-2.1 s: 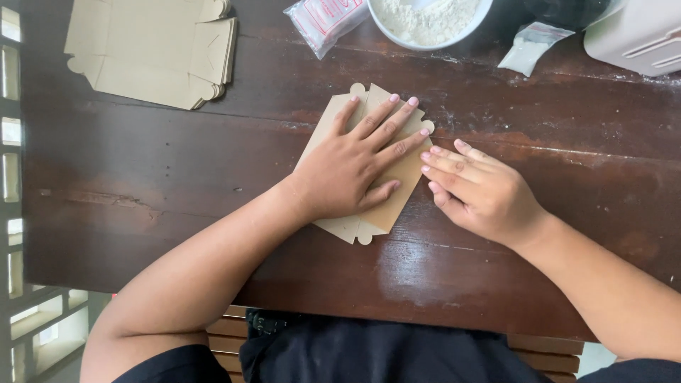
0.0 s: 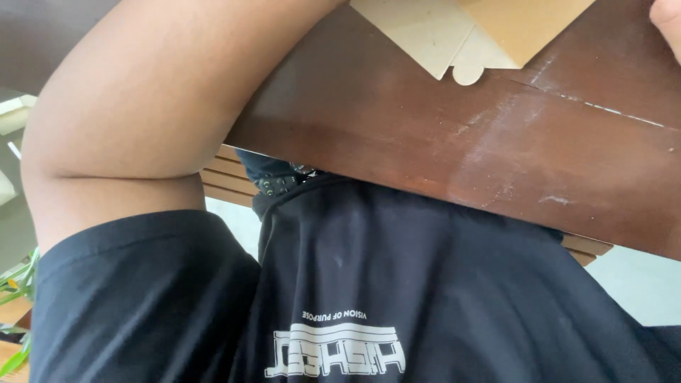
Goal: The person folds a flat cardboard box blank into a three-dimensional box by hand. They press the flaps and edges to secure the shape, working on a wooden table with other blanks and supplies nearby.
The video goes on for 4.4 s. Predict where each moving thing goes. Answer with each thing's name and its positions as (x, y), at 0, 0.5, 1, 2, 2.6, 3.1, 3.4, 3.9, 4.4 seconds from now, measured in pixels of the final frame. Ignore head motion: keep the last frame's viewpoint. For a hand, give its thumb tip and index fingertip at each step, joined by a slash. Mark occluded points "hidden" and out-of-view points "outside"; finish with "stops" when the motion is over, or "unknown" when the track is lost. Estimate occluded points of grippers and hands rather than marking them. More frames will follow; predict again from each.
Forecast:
brown cardboard box blank: (473, 21) outside outside outside outside outside outside outside outside

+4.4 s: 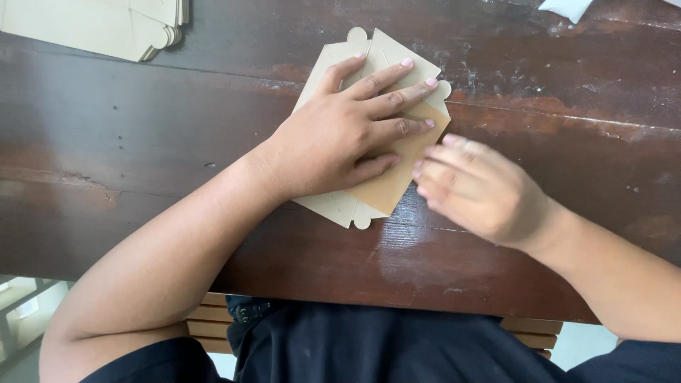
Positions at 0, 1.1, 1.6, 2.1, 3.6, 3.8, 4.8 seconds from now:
right hand: (419, 191)/(419, 184) (437, 152)/(440, 151) (410, 211)/(411, 206) (424, 191)/(426, 184) (442, 150)/(439, 145) (422, 187)/(421, 182) (431, 164)/(429, 162)

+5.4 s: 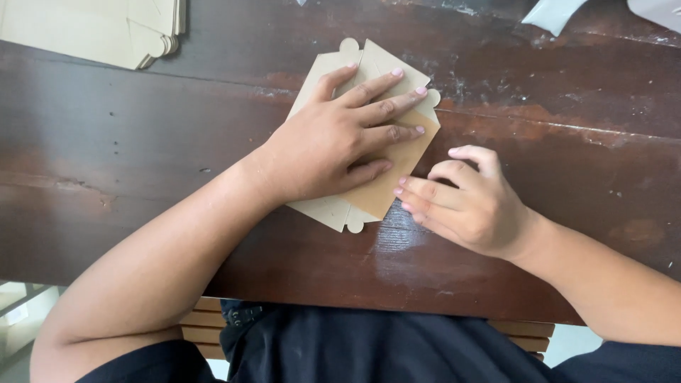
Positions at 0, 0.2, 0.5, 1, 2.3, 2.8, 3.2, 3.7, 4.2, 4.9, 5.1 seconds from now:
right hand: (404, 195)/(403, 193) (421, 169)/(418, 168) (438, 143)/(435, 144) (398, 220)/(394, 212) (426, 171)/(418, 169) (414, 197)/(407, 189) (409, 213)/(400, 204) (425, 175)/(417, 171) (415, 197)/(408, 189) (410, 210)/(405, 203) (423, 176)/(416, 170)

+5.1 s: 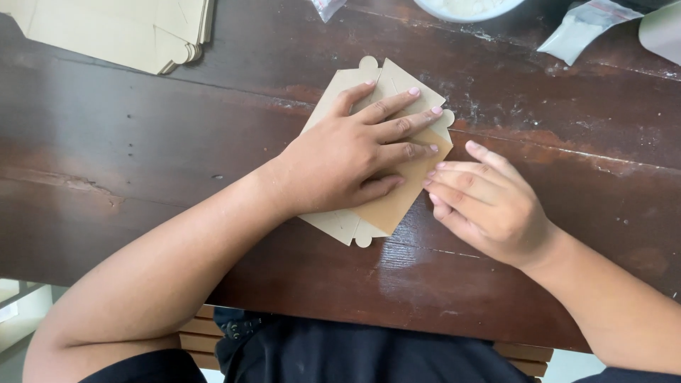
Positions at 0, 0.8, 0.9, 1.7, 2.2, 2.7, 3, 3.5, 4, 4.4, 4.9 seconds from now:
right hand: (435, 194)/(428, 188) (427, 210)/(424, 202) (433, 197)/(430, 188) (434, 199)/(432, 193) (415, 237)/(414, 224) (444, 183)/(441, 179) (415, 240)/(409, 232) (437, 190)/(434, 186) (419, 230)/(416, 223) (437, 191)/(433, 184) (438, 191)/(433, 184)

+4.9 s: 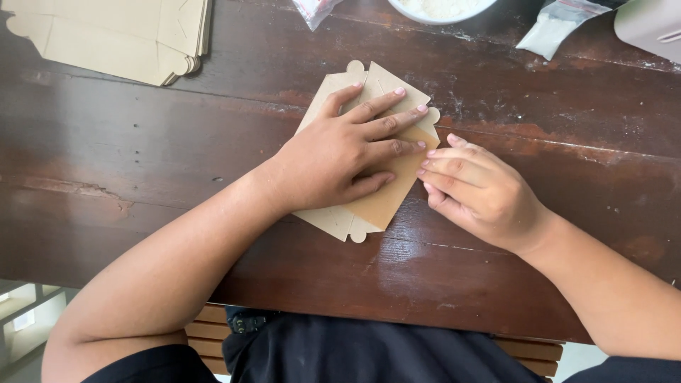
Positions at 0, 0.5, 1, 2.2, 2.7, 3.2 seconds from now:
right hand: (425, 184)/(420, 178) (407, 233)/(401, 222) (431, 173)/(427, 169) (410, 212)/(405, 209) (429, 175)/(425, 174) (403, 215)/(402, 219)

